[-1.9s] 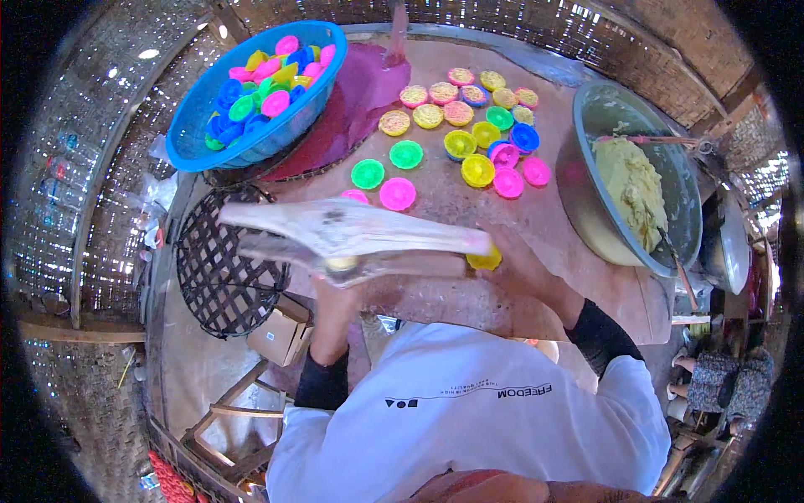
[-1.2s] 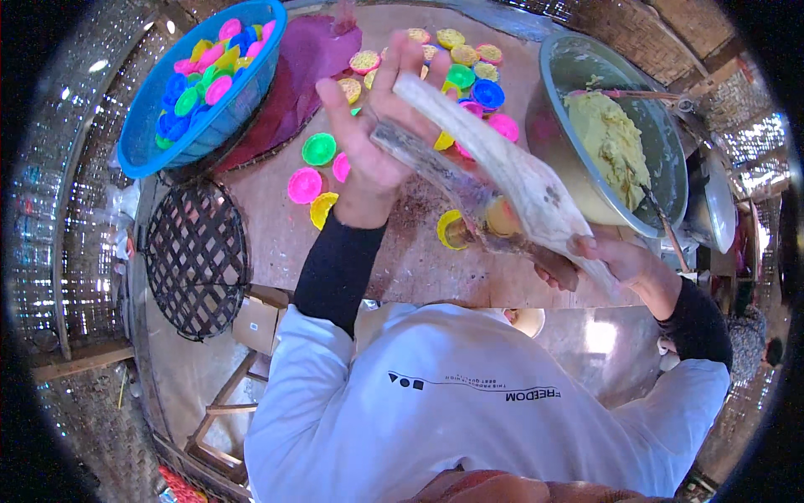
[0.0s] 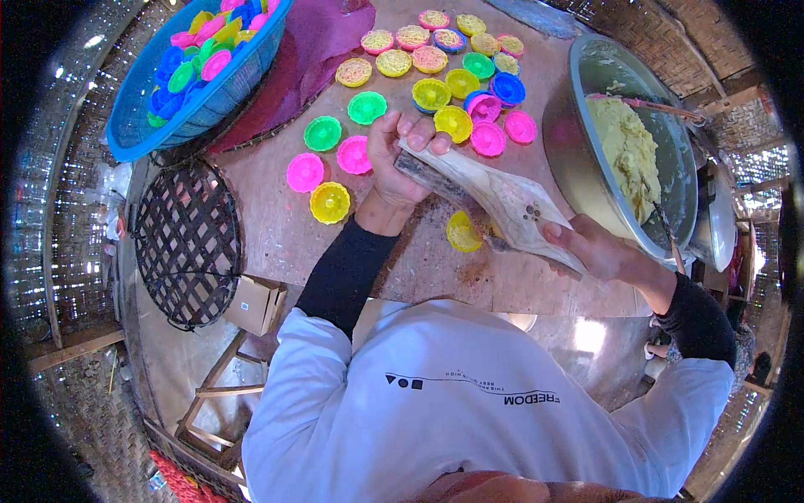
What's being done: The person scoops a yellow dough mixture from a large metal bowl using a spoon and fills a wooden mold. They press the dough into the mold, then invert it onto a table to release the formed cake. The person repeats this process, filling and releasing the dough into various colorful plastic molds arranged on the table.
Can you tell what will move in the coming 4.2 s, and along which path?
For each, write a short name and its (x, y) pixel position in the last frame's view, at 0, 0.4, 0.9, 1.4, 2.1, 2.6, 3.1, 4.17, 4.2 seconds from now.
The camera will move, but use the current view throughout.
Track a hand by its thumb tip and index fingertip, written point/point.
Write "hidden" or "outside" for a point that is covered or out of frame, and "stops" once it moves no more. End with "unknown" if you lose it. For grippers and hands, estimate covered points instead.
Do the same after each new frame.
wooden press handle with white plunger: (509, 201) (488, 201) (491, 203) (508, 212) (541, 186) (540, 179) (388, 139) (375, 132) (374, 132)
wooden press handle with brass barrel: (477, 216) (458, 218) (460, 217) (474, 223) (511, 201) (505, 189) (364, 187) (352, 177) (351, 176)
left hand: (385, 109)/(394, 134) (362, 102)/(370, 130) (367, 100)/(378, 130) (384, 99)/(422, 99) (442, 237)/(446, 225) (464, 208)/(468, 164) (416, 175)/(374, 126) (400, 171)/(373, 132) (398, 172)/(371, 133)
right hand: (545, 223)/(549, 262) (524, 222)/(532, 259) (529, 228)/(546, 269) (548, 238)/(544, 276) (573, 227)/(545, 253) (571, 222)/(535, 236) (477, 260)/(472, 231) (477, 249)/(471, 219) (482, 250)/(474, 221)

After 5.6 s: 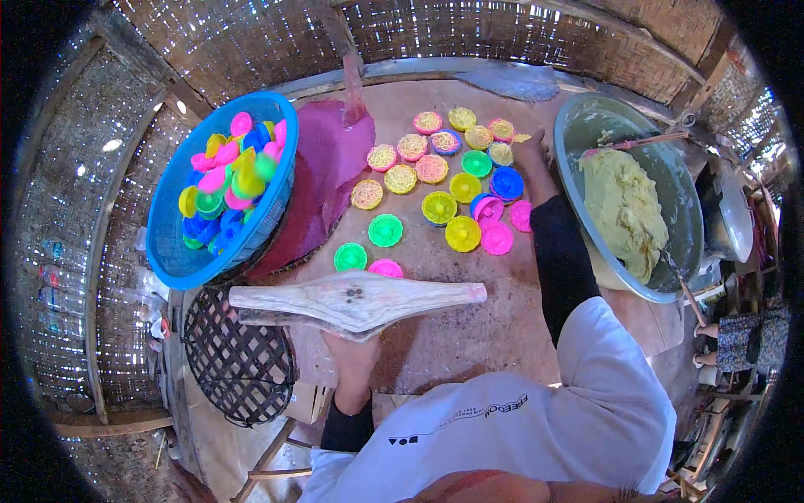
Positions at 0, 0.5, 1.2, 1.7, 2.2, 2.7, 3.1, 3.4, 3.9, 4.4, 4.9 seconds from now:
wooden press handle with white plunger: (358, 299) (438, 304) (685, 361) (671, 306) (492, 270) (462, 297) (462, 296) (468, 304) (461, 298) (476, 303) (459, 223)
wooden press handle with brass barrel: (354, 331) (371, 300) (420, 326) (441, 338) (373, 318) (340, 345) (347, 353) (347, 361) (337, 353) (342, 349) (394, 372)
long metal spatula: (676, 274) (676, 274) (676, 274) (676, 274) (676, 274) (676, 274) (676, 274) (676, 274) (676, 274) (676, 274) (666, 248)
left hand: (385, 314)/(346, 292) (477, 293)/(480, 263) (443, 365)/(440, 326) (462, 334)/(473, 284) (421, 308)/(405, 261) (400, 334)/(370, 320) (405, 337)/(374, 322) (414, 345)/(377, 330) (405, 341)/(368, 324) (393, 347)/(359, 322) (404, 353)/(345, 287)
right hand: (517, 140)/(542, 130) (500, 209)/(495, 202) (694, 314)/(714, 264) (741, 277)/(752, 264) (547, 254)/(529, 248) (552, 305)/(545, 282) (559, 308)/(546, 290) (569, 305)/(558, 282) (565, 314)/(550, 298) (580, 317)/(565, 298) (673, 260)/(675, 254)

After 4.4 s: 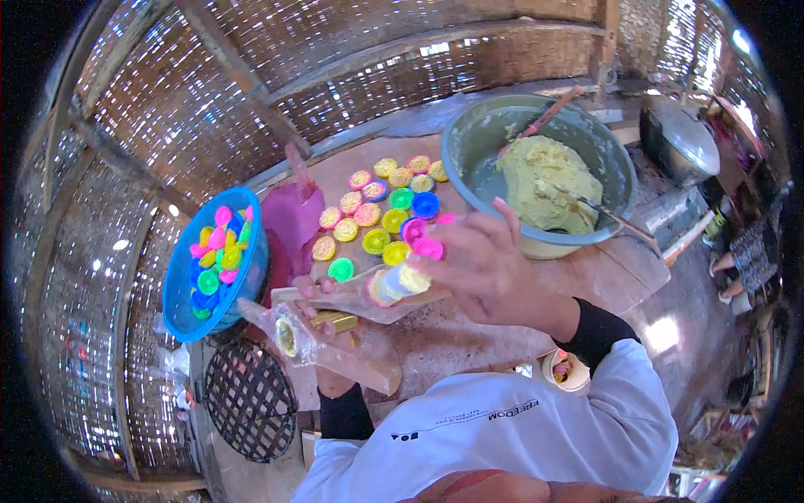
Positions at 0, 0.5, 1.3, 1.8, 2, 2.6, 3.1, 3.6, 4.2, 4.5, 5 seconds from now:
wooden press handle with white plunger: (383, 290) (324, 228) (402, 177) (334, 192) (300, 183) (322, 175) (358, 224) (468, 274) (449, 296) (451, 302) (490, 224)
wooden press handle with brass barrel: (290, 336) (304, 327) (375, 207) (360, 223) (318, 217) (344, 218) (253, 236) (318, 262) (399, 328) (414, 323) (449, 242)
long metal spatula: (603, 210) (588, 196) (481, 213) (430, 240) (435, 203) (432, 205) (576, 181) (592, 203) stops
left hand: (324, 330)/(301, 318) (299, 307)/(267, 277) (407, 211)/(374, 186) (358, 212)/(341, 196) (337, 210)/(296, 199) (355, 202)/(308, 207) (299, 232)/(279, 214) (342, 260)/(335, 218) (436, 346)/(411, 313) (441, 336)/(419, 311) (363, 320)/(336, 285)
right hand: (457, 272)/(414, 255) (605, 204)/(607, 198) (552, 229)/(534, 202) (488, 258)/(478, 230) (493, 239)/(488, 219) (479, 248)/(473, 232) (586, 192)/(588, 178) (501, 244)/(444, 262) (459, 348)/(452, 246) (468, 346)/(458, 300) (516, 292)/(484, 276)

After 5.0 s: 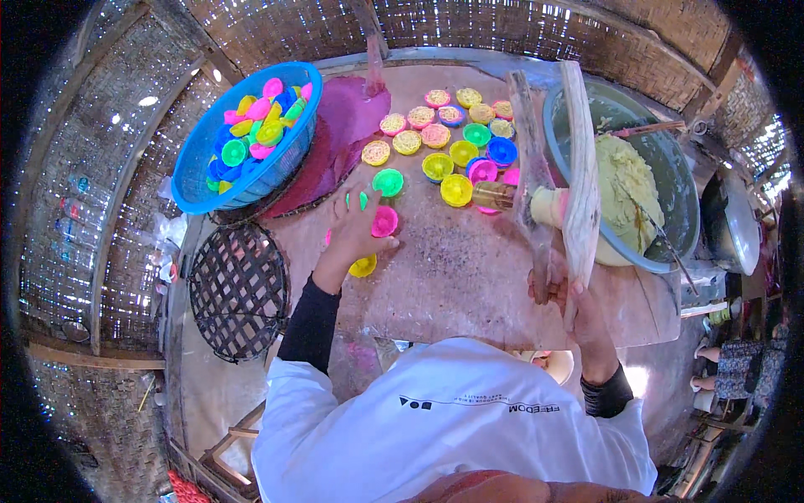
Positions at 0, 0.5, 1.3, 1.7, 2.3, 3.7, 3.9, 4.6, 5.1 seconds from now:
wooden press handle with white plunger: (578, 204) (568, 213) (490, 226) (480, 236) (473, 228) (513, 231) (519, 213) (364, 221) (348, 218)
wooden press handle with brass barrel: (530, 201) (520, 217) (461, 246) (458, 253) (451, 248) (487, 242) (495, 225) (351, 259) (340, 254)
pink plastic mold: (383, 221) (465, 264) (466, 268) (466, 268) (466, 268) (466, 268) (469, 266) (465, 270) (462, 269)
left hand: (393, 241)/(379, 194) (466, 282)/(458, 220) (371, 165)/(387, 171) (373, 175)/(382, 190) (371, 170)/(379, 185) (463, 236)/(472, 236) (455, 266)/(455, 246) (391, 237)/(357, 212) (373, 237)/(348, 215)
right hand: (579, 285)/(545, 251) (575, 293)/(548, 259) (541, 240)/(524, 280) (525, 248)/(528, 284) (507, 249)/(537, 277) (542, 263)/(545, 288) (548, 249)/(537, 271) (466, 260)/(458, 243) (460, 256)/(447, 242)

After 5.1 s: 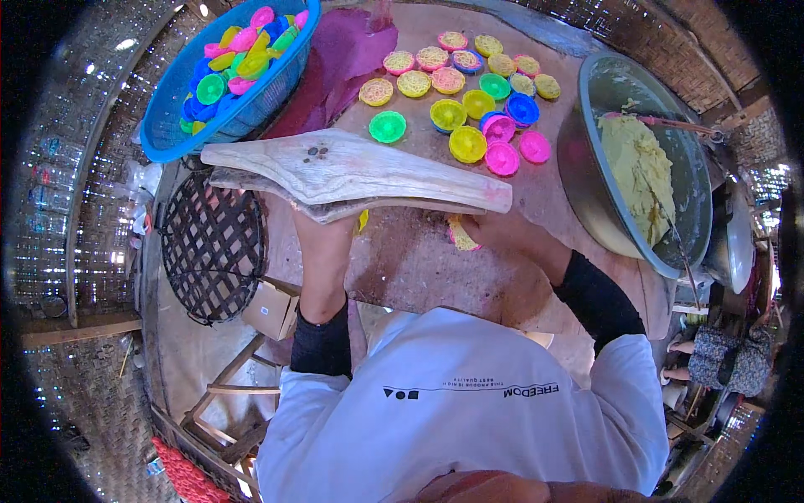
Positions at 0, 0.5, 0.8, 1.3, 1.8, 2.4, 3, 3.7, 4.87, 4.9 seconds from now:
wooden press handle with white plunger: (339, 167) (344, 162) (349, 159) (351, 159) (352, 160) (283, 183) (344, 251) (352, 270) (369, 215) (365, 193)
wooden press handle with brass barrel: (327, 211) (328, 206) (332, 201) (334, 200) (335, 201) (279, 221) (332, 280) (346, 302) (282, 237) (298, 226)
pink plastic mold: (464, 233) (464, 233) (463, 229) (463, 232) (467, 231) (471, 227) (416, 36) stops
green plastic mold: (387, 127) (387, 127) (387, 127) (387, 127) (387, 127) (387, 127) (387, 127) (390, 129) (441, 271) (441, 271)
left hand: (369, 193)/(340, 164) (368, 190)/(347, 164) (374, 190)/(351, 162) (376, 189)/(353, 160) (376, 191)/(356, 162) (317, 206)/(291, 180) (359, 259)/(326, 236) (375, 281)/(345, 264) (337, 281)/(317, 254) (324, 276)/(306, 252)
right hand: (462, 218)/(449, 201) (475, 231)/(450, 216) (460, 259)/(441, 242) (460, 248)/(445, 225) (472, 243)/(463, 205) (475, 241)/(462, 179) (414, 47)/(422, 12) (406, 150)/(401, 139) (309, 112)/(308, 100) (274, 104)/(275, 96)

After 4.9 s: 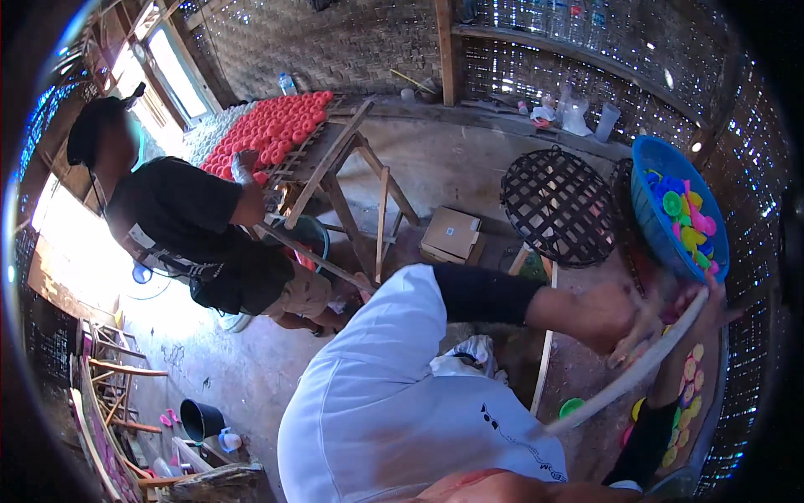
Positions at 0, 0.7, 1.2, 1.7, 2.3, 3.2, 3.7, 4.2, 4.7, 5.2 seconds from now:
wooden press handle with white plunger: (651, 358) (709, 339) (682, 262) (720, 352) (703, 380) (705, 395) (713, 416) (730, 353) (728, 348) (730, 329)
wooden press handle with brass barrel: (641, 321) (557, 272) (648, 299) (686, 344) (675, 375) (680, 403) (675, 448) (696, 406) (697, 397) (716, 374)
long metal spatula: hidden hidden hidden outside hidden outside hidden hidden (682, 468) (692, 422)
left hand: (607, 338)/(620, 324) (552, 304)/(561, 274) (663, 349)/(681, 286) (710, 361)/(719, 320) (700, 346)/(700, 355) (695, 409)/(706, 382) (657, 468)/(687, 453) (693, 415)/(714, 386) (695, 406)/(712, 394) (717, 389)/(727, 369)
right hand: (692, 292)/(692, 288) (757, 320)/(761, 303) (636, 350)/(636, 345) outside unknown

